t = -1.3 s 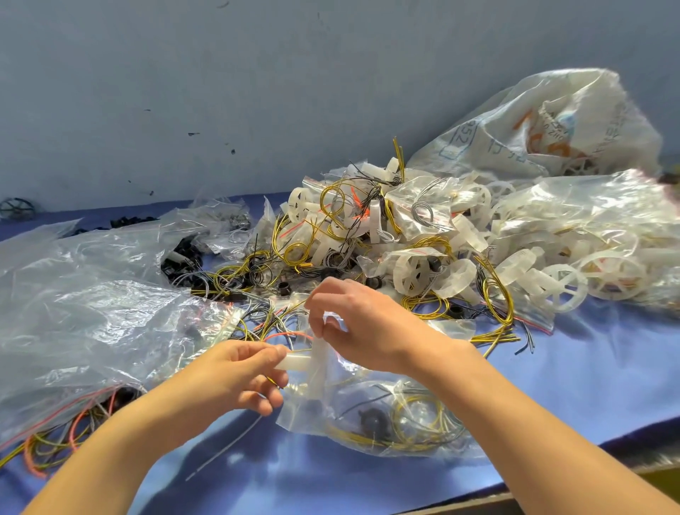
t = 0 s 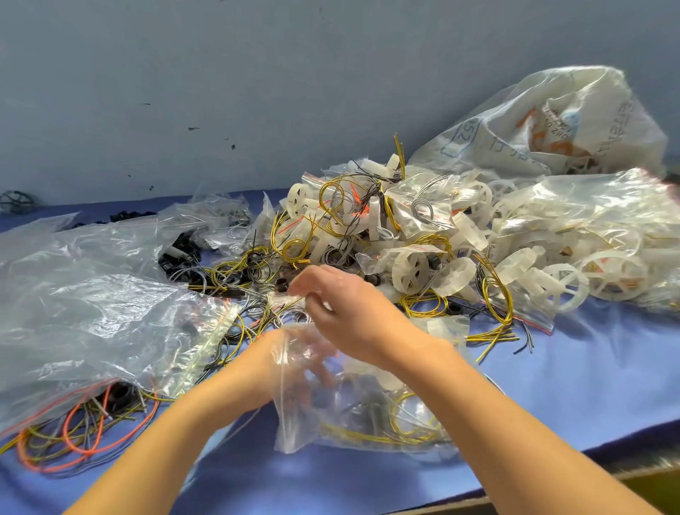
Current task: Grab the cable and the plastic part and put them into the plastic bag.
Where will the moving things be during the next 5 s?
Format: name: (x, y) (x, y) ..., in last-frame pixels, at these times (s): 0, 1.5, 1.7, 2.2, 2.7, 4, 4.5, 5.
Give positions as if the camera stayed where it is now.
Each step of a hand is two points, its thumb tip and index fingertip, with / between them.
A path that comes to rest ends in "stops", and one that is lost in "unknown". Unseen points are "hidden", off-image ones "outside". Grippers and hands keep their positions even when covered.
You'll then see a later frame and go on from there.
white plastic wheel part: (356, 366) (384, 361) stops
small red-striped zip bag of parts: (379, 261) (379, 261) (391, 260) (381, 252) (287, 225) (292, 247) (289, 263) (300, 278)
left hand: (312, 368)/(331, 353) (302, 273)/(308, 283) (296, 272)/(308, 275) (392, 246)/(385, 242) (304, 236)/(322, 240) (302, 276)/(306, 272) (300, 279)/(307, 272) (308, 285)/(314, 280)
right hand: (308, 294)/(286, 292) (411, 251)/(406, 239) (421, 270)/(416, 253) (370, 207)/(368, 207) (318, 263)/(314, 268) (305, 276)/(303, 281) (306, 289)/(301, 276) (311, 281)/(310, 285)

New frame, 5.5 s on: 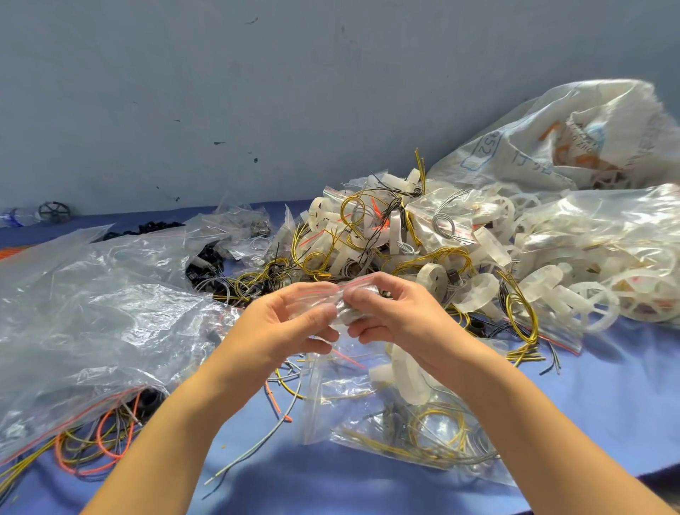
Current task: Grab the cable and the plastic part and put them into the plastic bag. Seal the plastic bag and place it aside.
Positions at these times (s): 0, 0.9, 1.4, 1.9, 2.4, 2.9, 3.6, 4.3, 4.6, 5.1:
large clear zip bag: (398, 409) (390, 405) (401, 392) (390, 295) (371, 289) (357, 309) (377, 310) (388, 306) (389, 316) (387, 320)
white plastic wheel part: (406, 377) (406, 377) (428, 386) (416, 315) (392, 321) (376, 343) (401, 340) (411, 340) (414, 343) (409, 345)
small red-striped zip bag of parts: (342, 303) (339, 393) (390, 399) (372, 322) (345, 322) (327, 351) (356, 341) (361, 340) stops
left hand: (338, 312)/(340, 292) (325, 385)/(340, 376) (387, 390)/(392, 383) (351, 260)/(343, 281) (344, 202)/(340, 206) (323, 213)/(317, 223) (278, 197)/(281, 202) (322, 229)/(327, 232) (333, 238)/(335, 234) (336, 233)/(340, 235)
right hand: (345, 295)/(342, 295) (326, 332)/(333, 323) (327, 302)/(333, 310) (405, 196)/(401, 199) (416, 207)/(409, 198) (406, 210)/(388, 215) (424, 208)/(414, 200) (447, 196)/(451, 172) (348, 229)/(351, 224) (351, 232)/(349, 224)

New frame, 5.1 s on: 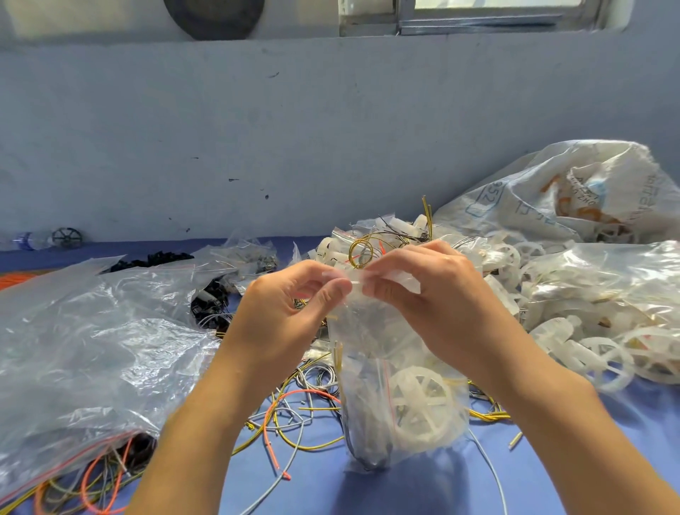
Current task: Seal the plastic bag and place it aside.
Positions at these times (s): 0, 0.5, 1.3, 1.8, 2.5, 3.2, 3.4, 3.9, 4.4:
large clear zip bag: (395, 372) (397, 369) (386, 361) (388, 362) (381, 367) (382, 366) (381, 366) (380, 367) (390, 357)
white plastic wheel part: (420, 404) (418, 401) (407, 397) (401, 402) (394, 403) (394, 403) (395, 404) (395, 403) (412, 400)
small red-striped zip bag of parts: (370, 401) (367, 403) (354, 403) (351, 403) (344, 409) (343, 405) (342, 404) (345, 409) (363, 406)
left hand: (349, 284)/(352, 285) (364, 283)/(369, 283) (338, 279)/(341, 282) (373, 261)/(363, 292) (378, 270)/(372, 283) (388, 254)/(381, 283) (390, 258)/(381, 285) (378, 269)/(375, 287) (322, 289)/(326, 302)
right hand: (363, 282)/(361, 274) (371, 279)/(363, 273) (413, 265)/(403, 261) (404, 261)/(394, 248) (395, 267)/(382, 269) (393, 259)/(378, 261) (392, 261)/(377, 261) (397, 255)/(387, 258) (443, 251)/(427, 253)

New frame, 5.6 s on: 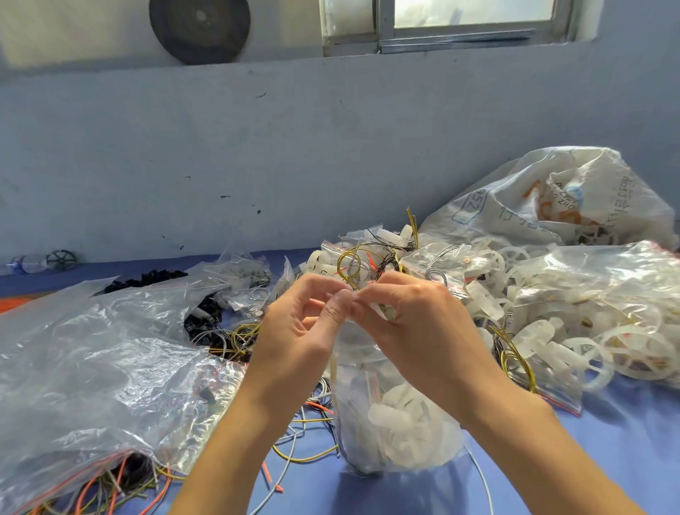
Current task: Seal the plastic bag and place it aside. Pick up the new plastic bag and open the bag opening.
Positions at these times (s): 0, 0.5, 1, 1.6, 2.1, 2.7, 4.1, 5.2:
large clear zip bag: (391, 388) (377, 378) (350, 349) (458, 306) (654, 271) outside hidden (631, 301)
white plastic wheel part: (404, 423) (390, 417) (356, 396) (457, 363) (658, 331) hidden hidden hidden
small red-striped zip bag of parts: (359, 414) (348, 408) (315, 392) (406, 336) hidden hidden hidden hidden
large clear zip bag: (122, 382) (122, 382) (122, 382) hidden hidden hidden (119, 377) (455, 283)
left hand: (351, 294)/(355, 297) (312, 276)/(318, 287) (270, 256)/(274, 262) (345, 187)/(345, 204) (659, 168)/(666, 186) outside (241, 363)/(229, 374) (419, 291)/(438, 299)
right hand: (344, 298)/(344, 302) (365, 292)/(363, 298) (401, 282)/(398, 281) (604, 231)/(599, 238) outside outside (324, 363)/(319, 351) (440, 294)/(440, 297)

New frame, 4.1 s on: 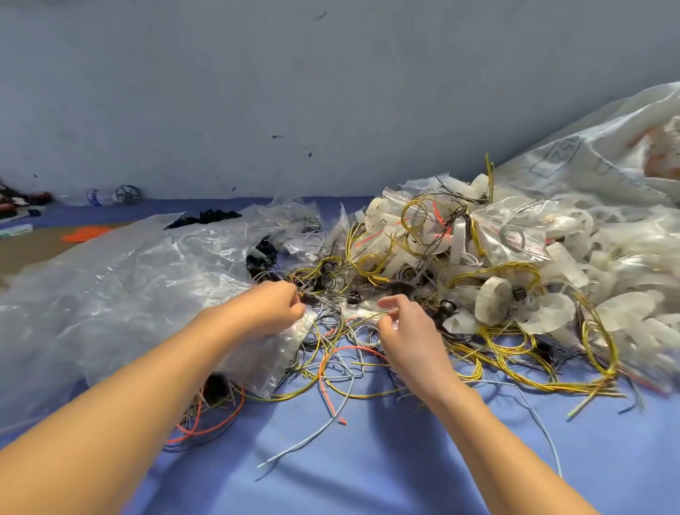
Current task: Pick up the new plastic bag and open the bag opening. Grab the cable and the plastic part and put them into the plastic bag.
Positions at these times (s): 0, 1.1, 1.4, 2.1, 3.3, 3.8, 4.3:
large clear zip bag: (202, 308) (615, 235) (595, 342) (587, 376) (516, 355) (492, 343) (492, 335)
white plastic wheel part: (493, 301) (493, 301) (493, 301) (493, 301) (399, 330) (395, 343) (419, 334)
left hand: (303, 306)/(292, 316) (535, 251)/(552, 261) (436, 328)/(433, 356) (468, 327)/(459, 317) (382, 278)/(418, 331) (389, 288)/(392, 358) (405, 339)/(416, 323)
right hand: (387, 315)/(380, 303) (580, 255)/(577, 259) (482, 320)/(480, 283) (559, 359)/(553, 373) (439, 328)/(427, 310) (412, 334)/(399, 294) (432, 323)/(419, 282)

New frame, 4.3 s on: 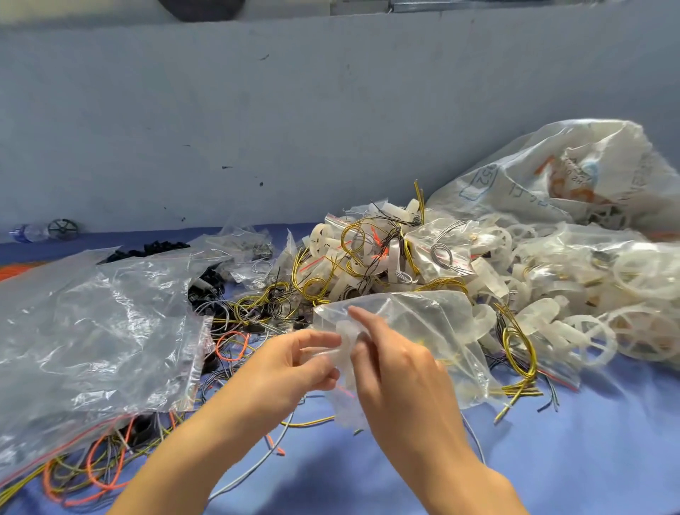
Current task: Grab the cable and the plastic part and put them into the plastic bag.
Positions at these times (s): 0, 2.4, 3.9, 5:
large clear zip bag: (409, 345) (389, 403) (384, 421) (366, 433)
white plastic wheel part: (348, 350) (400, 432) (433, 399) (420, 447)
white plastic wheel part: (475, 322) (475, 322) (254, 378) (375, 426)
left hand: (335, 357)/(346, 340) (311, 372)/(331, 370) (254, 362)/(253, 378) (372, 421)/(371, 420)
right hand: (353, 338)/(341, 299) (353, 318)/(350, 318) (334, 364)/(292, 335) (376, 342)/(348, 319)

